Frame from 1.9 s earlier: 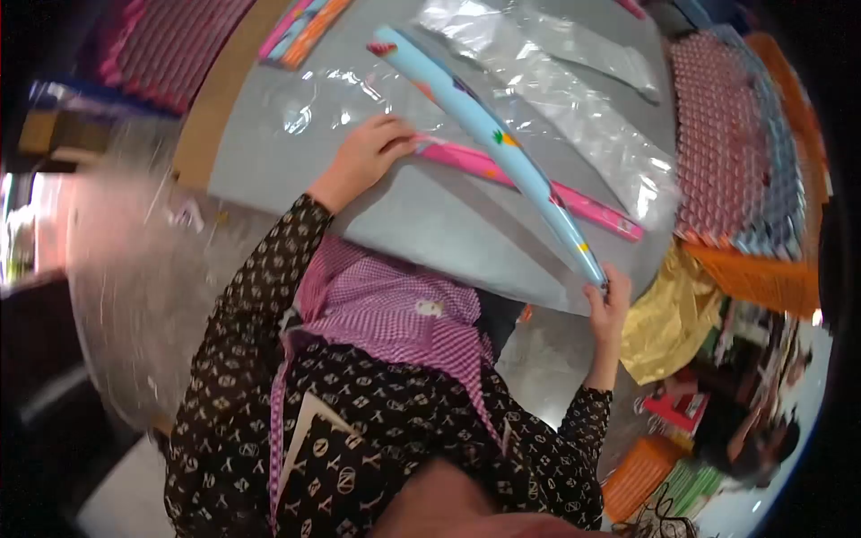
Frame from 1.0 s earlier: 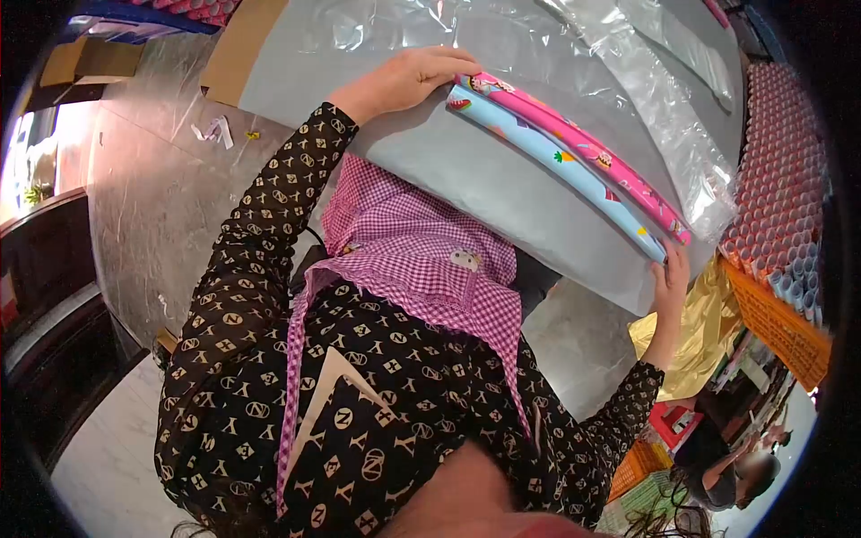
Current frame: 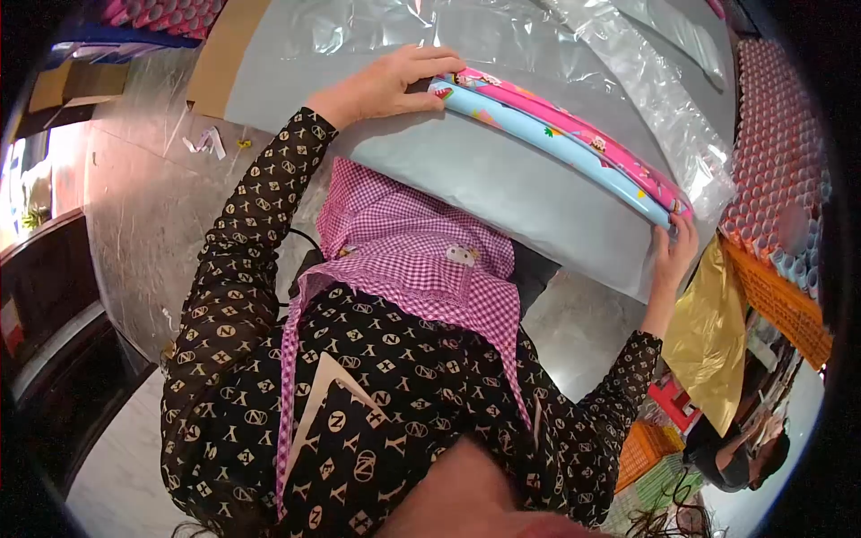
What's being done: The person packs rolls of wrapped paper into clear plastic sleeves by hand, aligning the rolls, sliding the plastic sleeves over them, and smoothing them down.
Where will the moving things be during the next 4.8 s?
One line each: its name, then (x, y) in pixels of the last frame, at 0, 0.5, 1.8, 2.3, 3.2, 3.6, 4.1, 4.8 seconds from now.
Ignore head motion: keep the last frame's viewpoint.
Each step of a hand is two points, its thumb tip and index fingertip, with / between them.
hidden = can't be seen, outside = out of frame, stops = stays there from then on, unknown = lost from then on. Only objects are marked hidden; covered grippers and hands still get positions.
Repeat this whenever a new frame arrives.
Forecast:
light blue fruit-print paper roll: (560, 145) (580, 151) (566, 147) (581, 137) stops
right hand: (661, 228)/(674, 214) (590, 192)/(617, 143) (545, 167)/(572, 109) (604, 137)/(627, 100) (785, 195)/(790, 187) (808, 192)/(808, 188) (812, 197)/(812, 189) (808, 168)/(808, 163)

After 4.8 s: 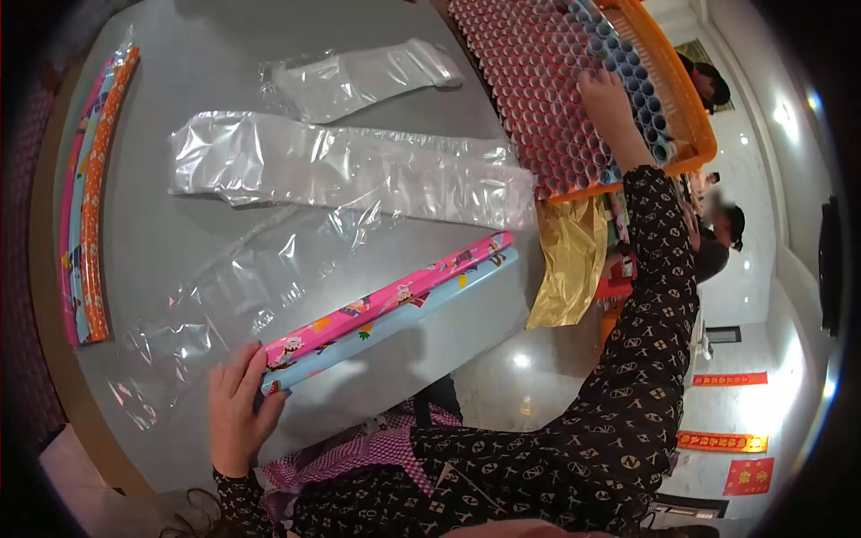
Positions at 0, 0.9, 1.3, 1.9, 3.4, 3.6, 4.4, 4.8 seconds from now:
light blue fruit-print paper roll: (391, 321) (401, 325) (397, 323) (400, 325) (383, 343) (397, 336) (390, 340) (389, 341)
pink cartoon-print paper roll: (387, 297) (401, 300) (398, 297) (400, 298) (363, 329) (398, 321) stops
orange dotted paper roll: hidden (595, 79) (582, 74) (573, 63) (384, 270) (393, 311) (385, 319) (381, 323)
right hand: (587, 85)/(586, 81) (591, 103)/(573, 106) (612, 70)/(588, 62) (583, 54)/(569, 43) (499, 310)/(500, 290) (504, 306)/(503, 288) (488, 298)/(484, 277) (483, 299)/(481, 279)

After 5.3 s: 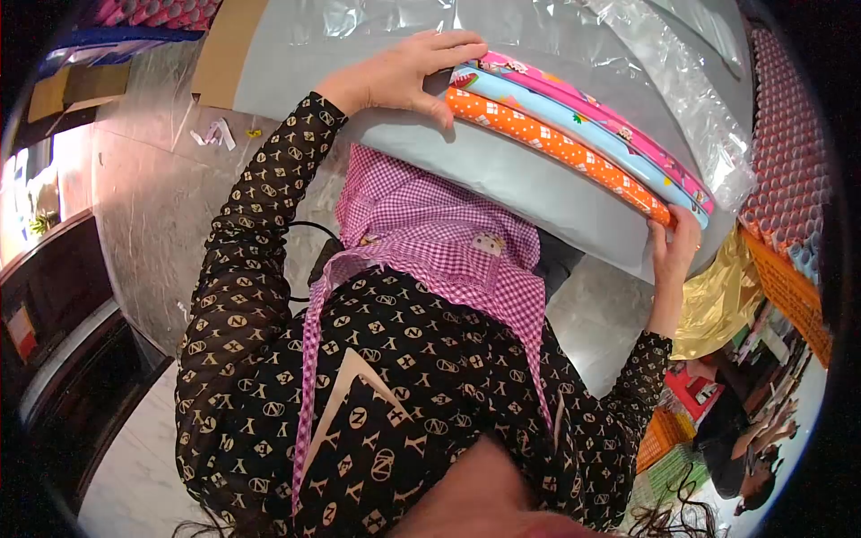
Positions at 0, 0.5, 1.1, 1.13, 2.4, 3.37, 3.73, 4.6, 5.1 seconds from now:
light blue fruit-print paper roll: (591, 132) (590, 134) (607, 144) (610, 146) (618, 159) (621, 160) (621, 158) stops
pink cartoon-print paper roll: (607, 120) (607, 120) (623, 130) (627, 131) (626, 142) (628, 142) (628, 142) stops
orange dotted paper roll: (568, 151) (567, 150) (596, 165) (598, 167) (618, 185) (619, 184) (620, 184) (621, 182) (633, 187)
long clear plastic sleeve: (448, 13) (448, 13) (448, 13) (448, 13) (448, 13) (413, 3) (419, 3) (326, 25) (320, 46)
left hand: (447, 130)/(487, 50) (455, 121)/(489, 52) (461, 119)/(495, 55) (462, 120)/(496, 55) (474, 102)/(494, 51) (336, 14)/(333, 2) (583, 44)/(596, 26) (450, 44)/(460, 2) (449, 59)/(441, 51)
right hand: (656, 221)/(671, 205) (656, 219)/(672, 205) (626, 204)/(656, 182) (616, 199)/(644, 175) (510, 149)/(528, 81) (512, 144)/(525, 79) (511, 144)/(528, 81) (515, 130)/(526, 73) (522, 125)/(530, 64)

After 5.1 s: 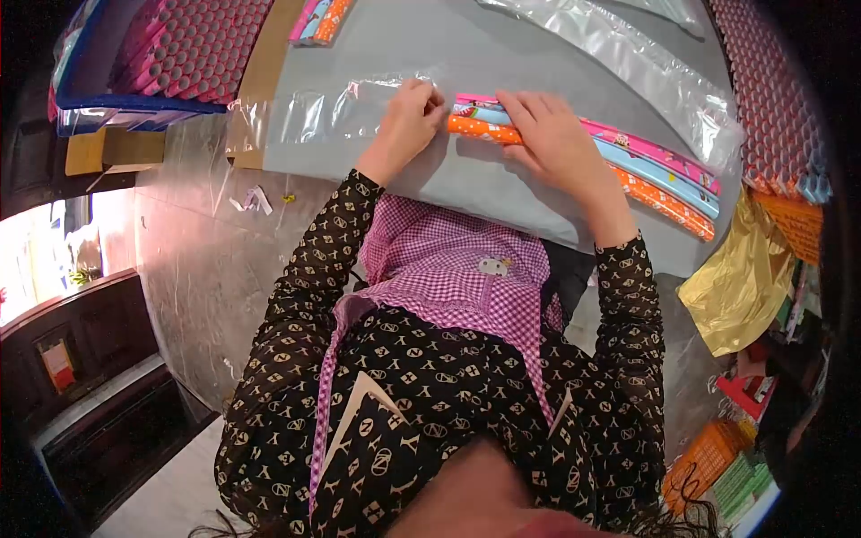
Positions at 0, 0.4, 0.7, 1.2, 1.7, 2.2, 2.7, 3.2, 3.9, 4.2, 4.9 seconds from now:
light blue fruit-print paper roll: (605, 151) (604, 153) (604, 150) (605, 148) (609, 146) (609, 148) (608, 146) (603, 148) (598, 147) (597, 148) (635, 169)
pink cartoon-print paper roll: (608, 134) (607, 135) (608, 136) (610, 134) (614, 133) (615, 134) (614, 132) (610, 135) (605, 135) (604, 136) (630, 144)
orange dotted paper roll: (619, 178) (623, 181) (621, 178) (619, 175) (625, 175) (619, 172) (613, 168) (608, 170) (607, 172) (607, 173) (561, 160)
long clear plastic sleeve: (336, 112) (335, 104) (339, 110) (339, 111) (343, 115) (348, 115) (354, 105) (357, 108) (340, 121) (335, 128) (355, 120)
left hand: (443, 107)/(436, 102) (449, 111)/(451, 101) (445, 109)/(444, 102) (443, 107)/(440, 100) (451, 114)/(449, 103) (458, 103)/(454, 98) (471, 108)/(468, 101) (483, 103)/(482, 99) (449, 124)/(470, 79) (450, 123)/(469, 88) (475, 143)/(482, 99)
right hand: (512, 150)/(504, 95) (509, 153)/(500, 98) (509, 151)/(503, 100) (511, 148)/(506, 97) (515, 138)/(509, 88) (512, 140)/(508, 93) (510, 134)/(508, 90) (502, 135)/(500, 91) (502, 138)/(500, 92) (502, 140)/(501, 95) (553, 178)/(554, 102)

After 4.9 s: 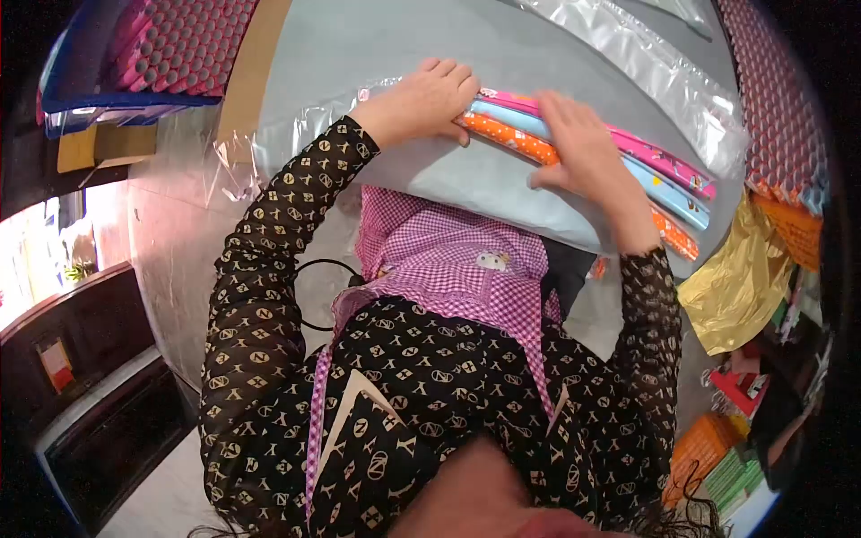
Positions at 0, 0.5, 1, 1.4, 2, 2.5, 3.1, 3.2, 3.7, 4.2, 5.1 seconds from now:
light blue fruit-print paper roll: (627, 165) (559, 136) (572, 149) (584, 152) (579, 149) (582, 150) (572, 143) (557, 134) (544, 130) (548, 135) (529, 116)
pink cartoon-print paper roll: (623, 140) (566, 124) (579, 136) (591, 140) (586, 137) (589, 137) (577, 128) (562, 119) (551, 113) (556, 117) (537, 101)
orange dotted paper roll: (549, 155) (551, 151) (564, 164) (573, 167) (568, 165) (571, 164) (563, 159) (550, 151) (534, 146) (538, 155) (524, 135)
long clear plastic sleeve: (336, 114) (342, 110) (365, 106) (371, 93) (378, 84) (393, 87) (403, 95) (400, 90) (382, 84) (373, 87) (376, 88)
left hand: (461, 136)/(468, 91) (471, 144)/(476, 98) (495, 155)/(501, 108) (486, 150)/(509, 84) (465, 132)/(494, 82) (492, 148)/(507, 93) (528, 163)/(535, 113) (526, 162)/(534, 111) (521, 159)/(529, 103) (510, 174)/(528, 96) (506, 150)/(512, 90)
right hand: (541, 173)/(543, 95) (620, 197)/(628, 139) (625, 208)/(637, 155) (624, 206)/(637, 153) (623, 207)/(635, 155) (619, 204)/(632, 152) (599, 189)/(611, 137) (586, 181)/(597, 127) (561, 172)/(573, 106) (624, 215)/(649, 157) (634, 210)/(657, 157)

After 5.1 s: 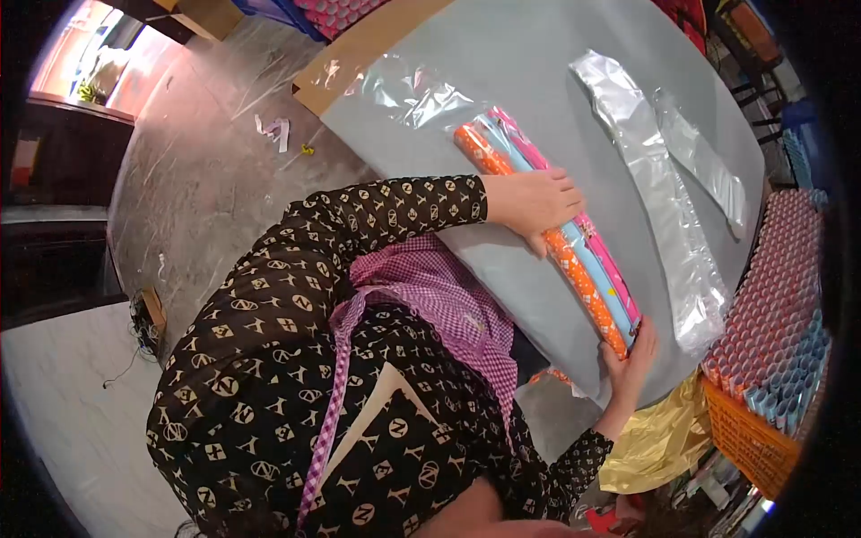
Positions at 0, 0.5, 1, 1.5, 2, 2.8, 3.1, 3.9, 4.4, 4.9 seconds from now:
light blue fruit-print paper roll: (570, 233) (535, 178) (540, 179) (536, 174) (524, 171) (539, 176) (534, 159) (517, 165) stops
pink cartoon-print paper roll: (584, 225) (548, 172) (554, 172) (550, 165) (540, 165) (553, 168) (547, 152) (533, 159) (536, 158) (532, 152)
orange dotted paper roll: (557, 245) (513, 178) (522, 185) (514, 175) (499, 171) (524, 185) (517, 168) (496, 171) stops
long clear plastic sleeve: (474, 134) (486, 130) (495, 124) (498, 125) (492, 126) (512, 133) (515, 131) (507, 153) stops
left hand: (539, 250)/(574, 207) (546, 257)/(581, 216) (550, 267)/(590, 229) (536, 268)/(595, 232) (531, 259)/(578, 217) (557, 275)/(605, 233) (560, 273)/(609, 232) (522, 259)/(576, 213) (536, 262)/(583, 216) (535, 260)/(570, 219)
right hand: (604, 346)/(645, 315) (594, 321)/(635, 292) (579, 304)/(621, 279) (572, 305)/(616, 280) (574, 333)/(617, 304) (575, 290)/(614, 273) (569, 272)/(608, 256) (562, 328)/(611, 301) (569, 305)/(610, 281) (568, 299)/(609, 276)

